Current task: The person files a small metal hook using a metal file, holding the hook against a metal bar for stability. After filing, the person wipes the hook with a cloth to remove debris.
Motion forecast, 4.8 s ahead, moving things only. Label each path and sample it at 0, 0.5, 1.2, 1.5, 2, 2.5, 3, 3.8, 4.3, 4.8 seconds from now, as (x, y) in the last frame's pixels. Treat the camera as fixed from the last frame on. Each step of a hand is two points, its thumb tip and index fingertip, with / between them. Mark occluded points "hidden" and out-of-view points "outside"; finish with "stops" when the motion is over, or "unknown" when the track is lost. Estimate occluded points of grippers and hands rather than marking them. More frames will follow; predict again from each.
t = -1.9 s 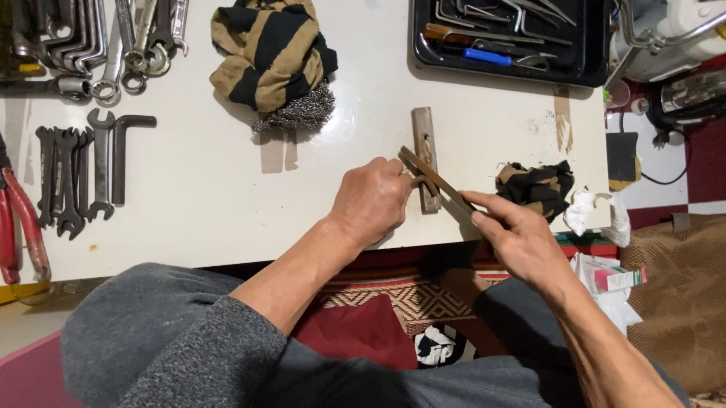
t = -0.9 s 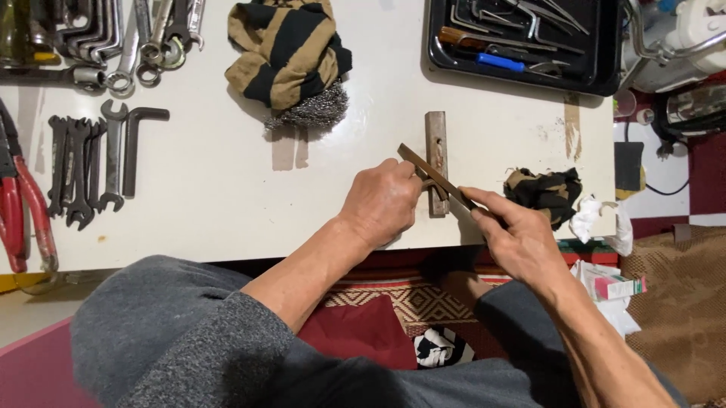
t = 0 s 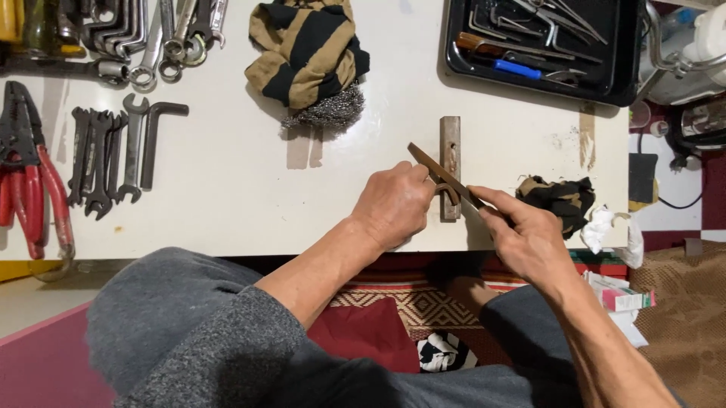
rusty L-shaped metal hook: (441, 187) (437, 188) (439, 187) (440, 188) (435, 190) (436, 190) (435, 187) (434, 185) (444, 187) (453, 170)
flat metal file: (451, 182) (445, 184) (452, 187) (460, 189) (452, 213) (456, 202) (454, 208) (457, 191) (459, 183) (453, 187)
left hand: (421, 188)/(416, 199) (419, 187)/(419, 198) (421, 188)/(417, 200) (420, 191)/(416, 200) (432, 206)/(421, 210) (429, 208)/(426, 206) (431, 206)/(428, 204) (437, 205)/(429, 207) (450, 230)/(444, 196) (455, 171)/(454, 166)
right hand: (488, 215)/(472, 190) (483, 218)/(467, 192) (470, 233)/(468, 207) (470, 231)/(473, 203) (457, 266)/(465, 236) (457, 245)/(462, 220) (454, 255)/(460, 228) (459, 239)/(466, 209) (459, 232)/(466, 204) (455, 232)/(459, 203)

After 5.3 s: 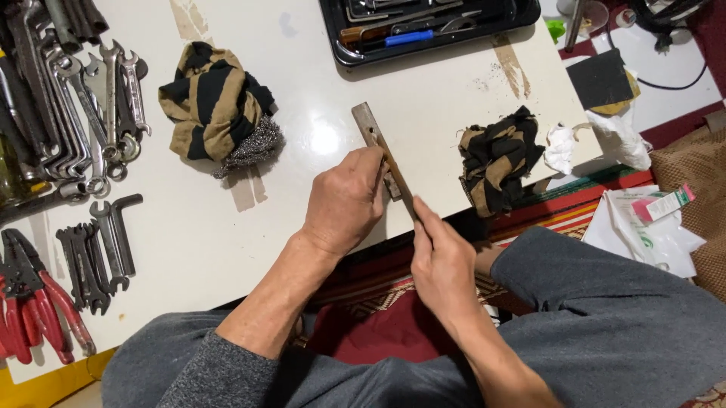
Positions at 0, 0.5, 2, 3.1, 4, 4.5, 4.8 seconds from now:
rusty L-shaped metal hook: (383, 167) (382, 165) (377, 182) (382, 185) (382, 189) stops
flat metal file: (398, 178) (404, 199) (402, 186) (398, 181) (400, 202) stops
left hand: (384, 164)/(384, 161) (381, 166)/(383, 164) (373, 193)/(376, 200) (384, 197)/(386, 209) (382, 200)/(387, 214) (383, 205)/(388, 214) (382, 206)/(387, 215)
right hand: (420, 227)/(413, 198) (420, 232)/(412, 206) (424, 231)/(415, 204) (422, 221)/(412, 194) (426, 246)/(420, 213) (420, 229)/(412, 202) (420, 233)/(410, 205)

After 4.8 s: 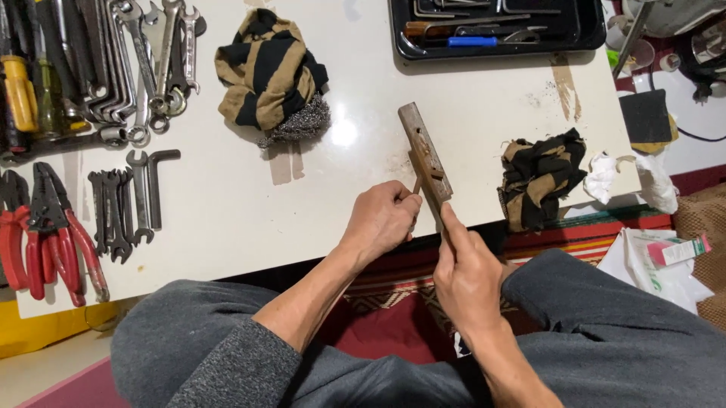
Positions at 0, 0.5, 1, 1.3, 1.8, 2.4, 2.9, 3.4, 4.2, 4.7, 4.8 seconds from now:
rusty L-shaped metal hook: (416, 189) (417, 189) (417, 189) (417, 189) (419, 187) (419, 188) (420, 186) (420, 189) (428, 191) stops
flat metal file: (431, 197) (430, 169) (433, 175) (436, 172) (441, 184) (442, 178) (446, 186) (459, 185) (442, 191) (444, 183) (445, 194)
left hand: (413, 202)/(414, 212) (414, 202)/(415, 212) (414, 202)/(415, 211) (416, 202)/(416, 211) (420, 201)/(419, 212) (420, 202)/(420, 214) (419, 201)/(421, 214) (415, 201)/(417, 206) (425, 202)/(428, 201) stops
right hand: (446, 235)/(441, 206) (447, 219)/(441, 190) (450, 222)/(440, 190) (456, 223)/(449, 191) (453, 231)/(451, 204) (457, 221)/(452, 192) (455, 233)/(456, 205) (465, 238)/(471, 208) (469, 250)/(465, 217) (463, 230)/(456, 200) (465, 249)/(464, 217)

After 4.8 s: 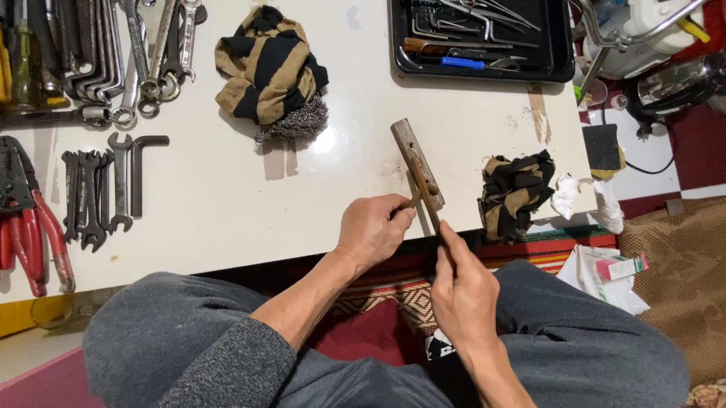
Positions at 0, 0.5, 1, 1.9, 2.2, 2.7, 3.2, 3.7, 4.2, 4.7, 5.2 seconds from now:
flat metal file: (428, 204) (419, 223) (429, 210) (456, 219) (439, 225) (434, 216) (431, 191) (436, 186) (443, 204) (436, 197) (435, 200)
right hand: (444, 256)/(445, 227) (436, 278)/(437, 247) (444, 264)/(445, 235) (460, 274)/(464, 248) (447, 280)/(452, 252) (436, 271)/(444, 245) (435, 238)/(441, 212) (435, 233)/(442, 209) (451, 247)/(454, 218) (447, 244)/(451, 216) (446, 243)/(446, 218)

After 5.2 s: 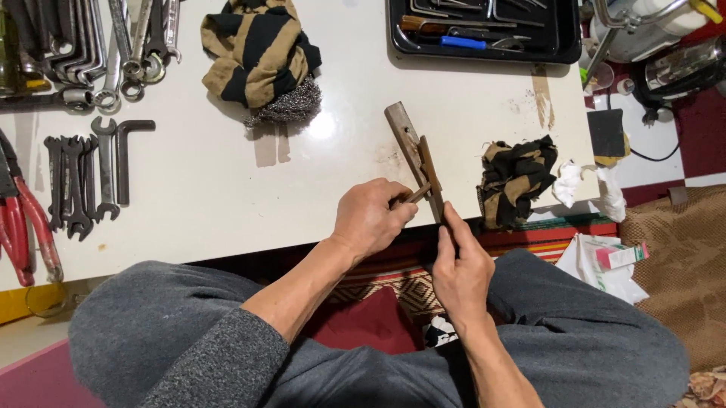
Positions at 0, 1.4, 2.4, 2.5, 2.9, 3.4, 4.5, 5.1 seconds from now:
rusty L-shaped metal hook: (416, 196) (365, 113) (364, 100) (365, 100) (362, 106) (371, 105) (387, 117) (377, 115)
flat metal file: (433, 185) (450, 141) stops
metal bar with holes: (411, 150) (411, 150) (450, 125) (481, 104) (487, 106) (486, 106) (513, 80) (413, 68)
left hand: (411, 208)/(409, 201) (367, 123)/(372, 127) (367, 114)/(370, 117) (367, 113)/(370, 116) (364, 117)/(364, 122) (376, 116)/(374, 122) (385, 130)/(388, 134) (374, 126)/(387, 132)
right hand: (443, 229)/(444, 203) (454, 179)/(463, 149) (470, 160)/(481, 145) (504, 141)/(515, 126) (511, 142)/(515, 116) (487, 130)/(499, 110) (510, 109)/(526, 81) (429, 89)/(430, 66)

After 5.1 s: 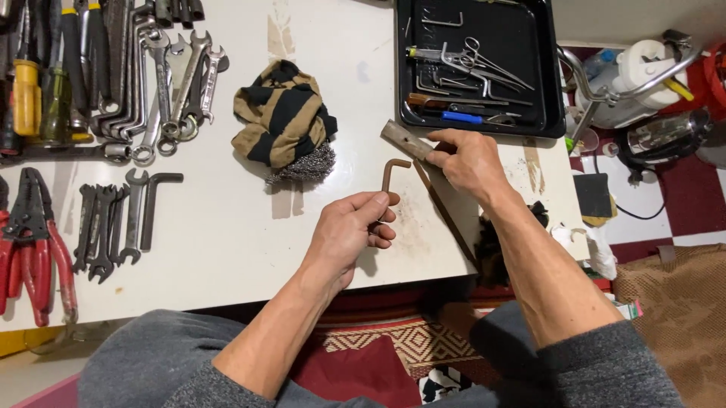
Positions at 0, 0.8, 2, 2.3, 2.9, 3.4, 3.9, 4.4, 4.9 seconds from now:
rusty L-shaped metal hook: (386, 185) (414, 188) (448, 205) (419, 203) (428, 197) (421, 184) (431, 187) (432, 203) hidden
metal bar with holes: (420, 150) (434, 138) stops
small frayed black and tan cloth: (499, 247) (521, 243) (492, 194) (458, 189) (481, 177) (493, 168) (465, 189) (461, 197) (451, 196)
left hand: (383, 195)/(394, 199) (409, 200)/(417, 206) (434, 218)/(441, 238) (421, 206)/(425, 235) (421, 204)/(432, 225) (411, 200)/(425, 221) (420, 201)/(425, 229) (428, 214)/(432, 249) (421, 217)/(427, 241)
right hand: (430, 158)/(431, 138) (528, 239)/(535, 210) (523, 172)/(503, 161) (458, 203)/(471, 152) (488, 189)/(490, 155) (509, 164)/(510, 124) (485, 161)/(466, 161) (463, 187)/(459, 182) (456, 191)/(447, 181)

